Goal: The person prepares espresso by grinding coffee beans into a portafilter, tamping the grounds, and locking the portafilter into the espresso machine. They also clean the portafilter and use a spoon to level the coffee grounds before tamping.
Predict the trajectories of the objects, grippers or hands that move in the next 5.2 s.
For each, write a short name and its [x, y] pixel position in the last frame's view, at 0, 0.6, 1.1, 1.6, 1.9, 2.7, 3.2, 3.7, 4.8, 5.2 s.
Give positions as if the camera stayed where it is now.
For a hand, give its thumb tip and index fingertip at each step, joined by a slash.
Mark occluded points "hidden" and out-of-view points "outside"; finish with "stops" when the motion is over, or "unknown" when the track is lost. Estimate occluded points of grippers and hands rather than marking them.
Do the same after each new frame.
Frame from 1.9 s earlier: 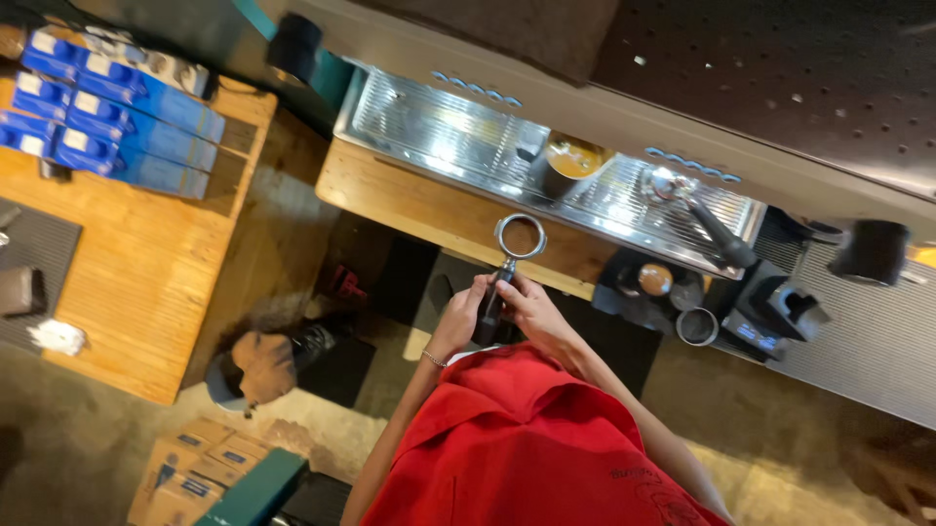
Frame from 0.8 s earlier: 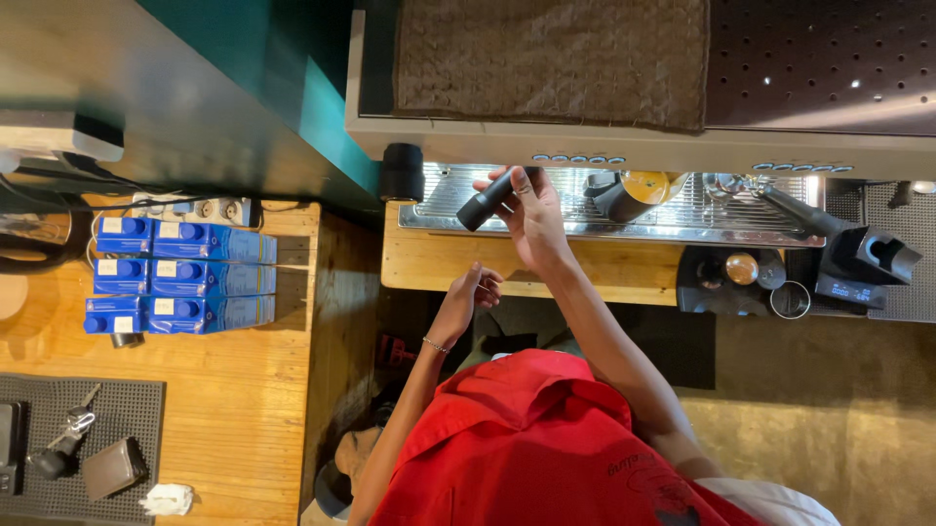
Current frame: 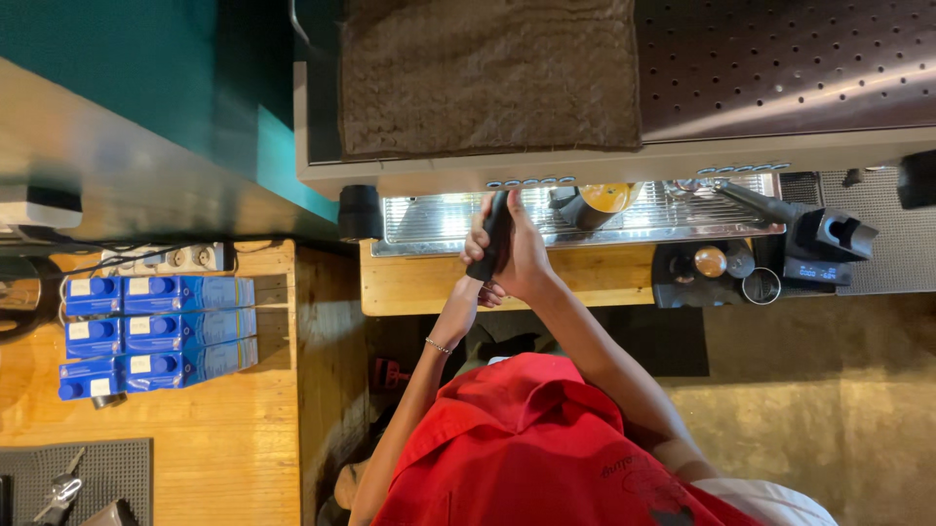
steel pitcher of espresso: [600, 202] [600, 202] [599, 208] [529, 210] [512, 210] [521, 208] stops
left hand: [486, 269]/[500, 282] [527, 251]/[536, 250] [571, 217]/[546, 197] [475, 224]/[470, 202] [457, 216]/[454, 199] [504, 208]/[489, 229] [511, 191]/[502, 222] [457, 213]/[477, 225] [550, 269]/[560, 275] [647, 251]/[656, 256]
right hand: [519, 188]/[483, 209] [615, 239]/[603, 237] [626, 199]/[637, 169] [527, 231]/[555, 179] [510, 226]/[537, 180] [518, 241]/[552, 191] [521, 241]/[555, 192] [506, 226]/[536, 183] [578, 269]/[601, 238] [707, 234]/[734, 209]

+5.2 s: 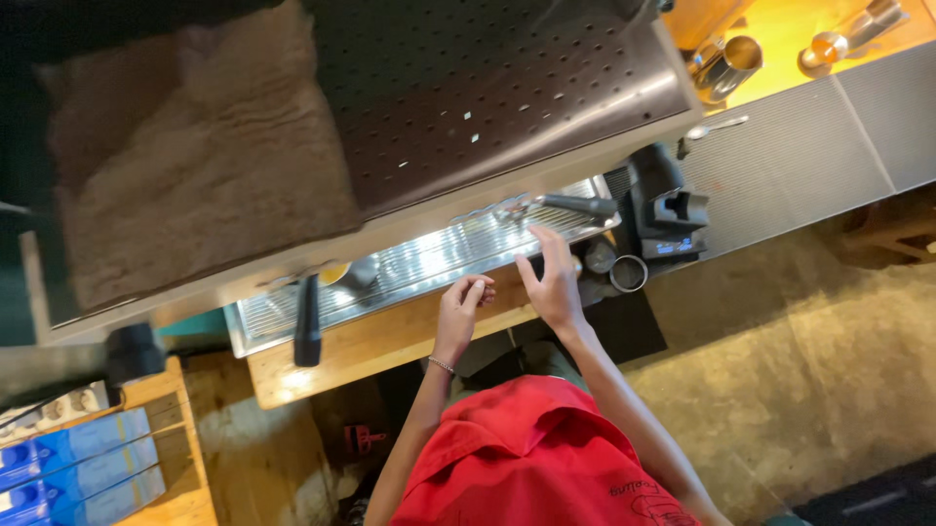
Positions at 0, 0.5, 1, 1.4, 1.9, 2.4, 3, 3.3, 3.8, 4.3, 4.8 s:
black-handled spouted portafilter: [556, 203] [564, 211] [573, 217] [651, 228] [716, 202] [712, 201] [725, 200] stops
metal dosing ring: [627, 273] [627, 273] [627, 273] [627, 273] [638, 274] [625, 277] [670, 232] [686, 200] [696, 193] stops
left hand: [481, 282]/[493, 283] [539, 251]/[549, 249] [561, 260]/[571, 259] [623, 253]/[632, 252] [676, 271]/[664, 247] [646, 294]/[646, 258] [710, 242]/[683, 206] [711, 212]/[705, 174] [728, 207]/[693, 170] [687, 243]/[664, 222] [694, 241]/[686, 227]
right hand: [517, 256]/[529, 227] [568, 209]/[565, 187] [589, 216]/[595, 205] [661, 239]/[672, 222] [729, 214]/[728, 208] [731, 209]/[720, 200] [744, 208]/[742, 198] [733, 248]/[727, 235] [719, 256]/[711, 242] [720, 229]/[711, 221] [734, 221]/[725, 217]

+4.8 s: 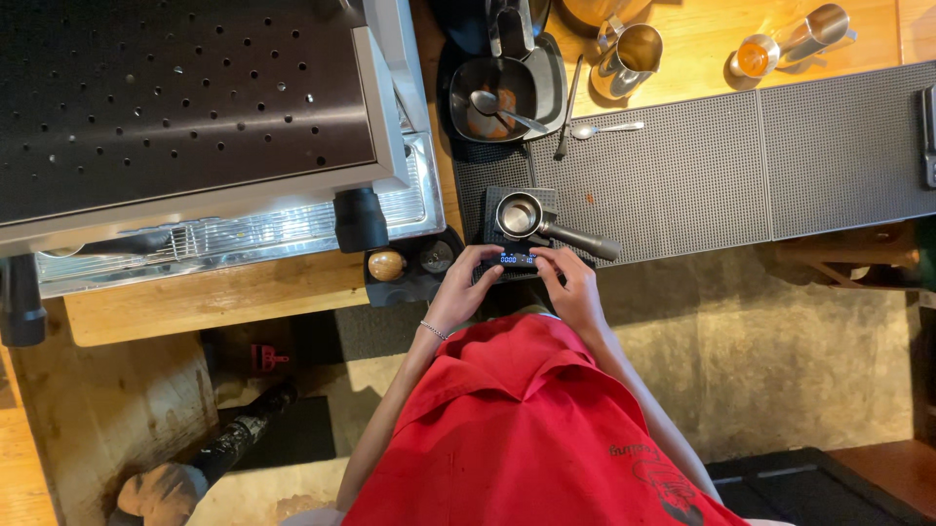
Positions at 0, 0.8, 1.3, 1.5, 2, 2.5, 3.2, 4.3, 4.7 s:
black-handled spouted portafilter: [547, 229] [547, 229] [546, 227] [554, 220] [526, 73] [514, 45] [516, 54] [519, 62] [519, 62]
metal dosing ring: [518, 215] [518, 215] [518, 213] [526, 200] [517, 28] outside [513, 8] stops
left hand: [502, 267]/[503, 249] [501, 265]/[504, 250] [498, 250]/[501, 235] [490, 237]/[495, 224] [493, 204]/[500, 191] [490, 197]/[499, 186] [492, 205]/[501, 193] [493, 216]/[501, 207] [497, 216]/[504, 204]
right hand: [538, 258]/[531, 251] [574, 231]/[578, 211] [560, 246]/[570, 229] [562, 236]/[571, 221] [525, 113]/[536, 104] [512, 78]/[522, 72] [515, 88]/[520, 80] [529, 151]/[544, 118] [546, 192]/[548, 166]

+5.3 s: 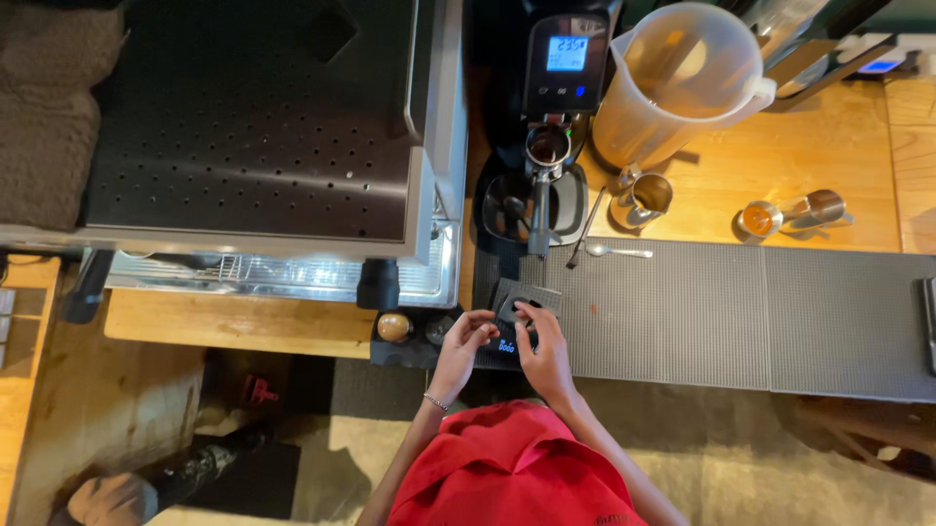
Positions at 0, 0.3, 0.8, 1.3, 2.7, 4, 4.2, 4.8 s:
left hand: [486, 327]/[492, 315] [458, 339]/[464, 326] [316, 366]/[324, 354] [226, 384]/[234, 371] [245, 369]/[254, 355] [251, 367]/[259, 353] [251, 370]/[259, 356] [251, 378]/[259, 364]
right hand: [519, 325]/[517, 303] [480, 340]/[475, 319] [329, 374]/[320, 361] [236, 387]/[231, 378] [270, 370]/[264, 359] [275, 362]/[266, 352] [280, 363]/[273, 353] [272, 373]/[266, 363]

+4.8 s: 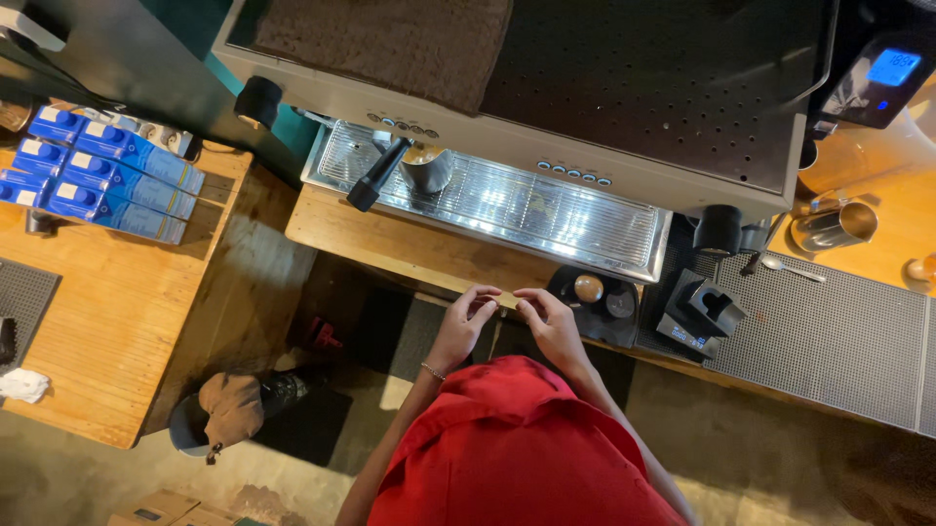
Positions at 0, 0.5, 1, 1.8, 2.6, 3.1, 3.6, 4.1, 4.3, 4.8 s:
right hand: [519, 303]/[512, 293] [515, 310]/[506, 300] [513, 304]/[505, 295] [502, 307]/[493, 302] [503, 303]/[494, 294] [504, 299]/[494, 291] [503, 295]/[494, 288] stops

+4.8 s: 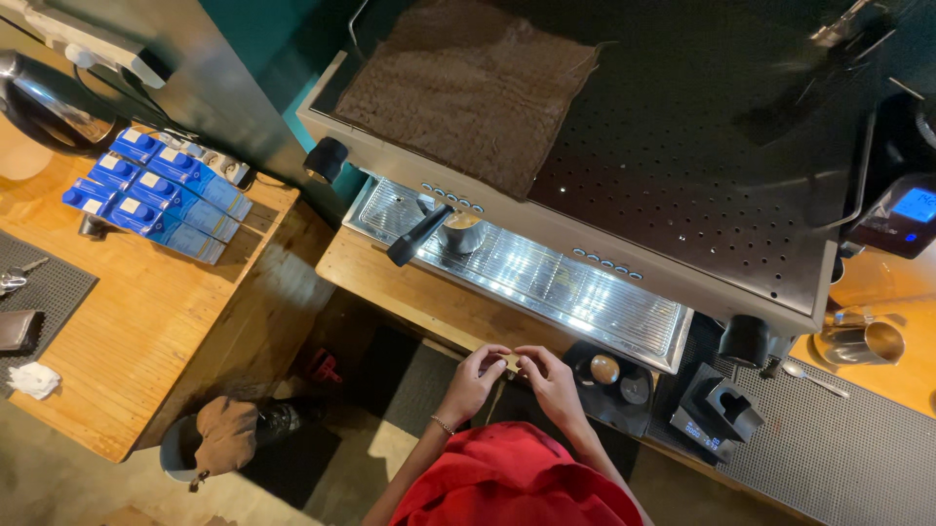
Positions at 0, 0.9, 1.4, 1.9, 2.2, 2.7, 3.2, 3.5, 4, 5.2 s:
steel pitcher of espresso: [464, 231] [464, 231] [464, 231] [464, 231] [464, 231] [464, 231] [464, 231] [464, 231] [463, 233] [515, 252]
left hand: [505, 361]/[512, 351] [505, 356]/[513, 346] [508, 354]/[514, 343] [511, 353]/[518, 343] [506, 353]/[513, 343] [479, 339]/[486, 329] [450, 290]/[455, 280] [444, 277]/[446, 263] [448, 245]/[428, 209] [499, 275]/[488, 236]
right hand: [522, 360]/[514, 350] [526, 355]/[519, 345] [533, 352]/[525, 342] [539, 354]/[532, 343] [534, 353]/[526, 343] [508, 340]/[502, 331] [475, 302]/[469, 295] [471, 278]/[465, 271] [466, 250]/[494, 222] [507, 273]/[542, 243]

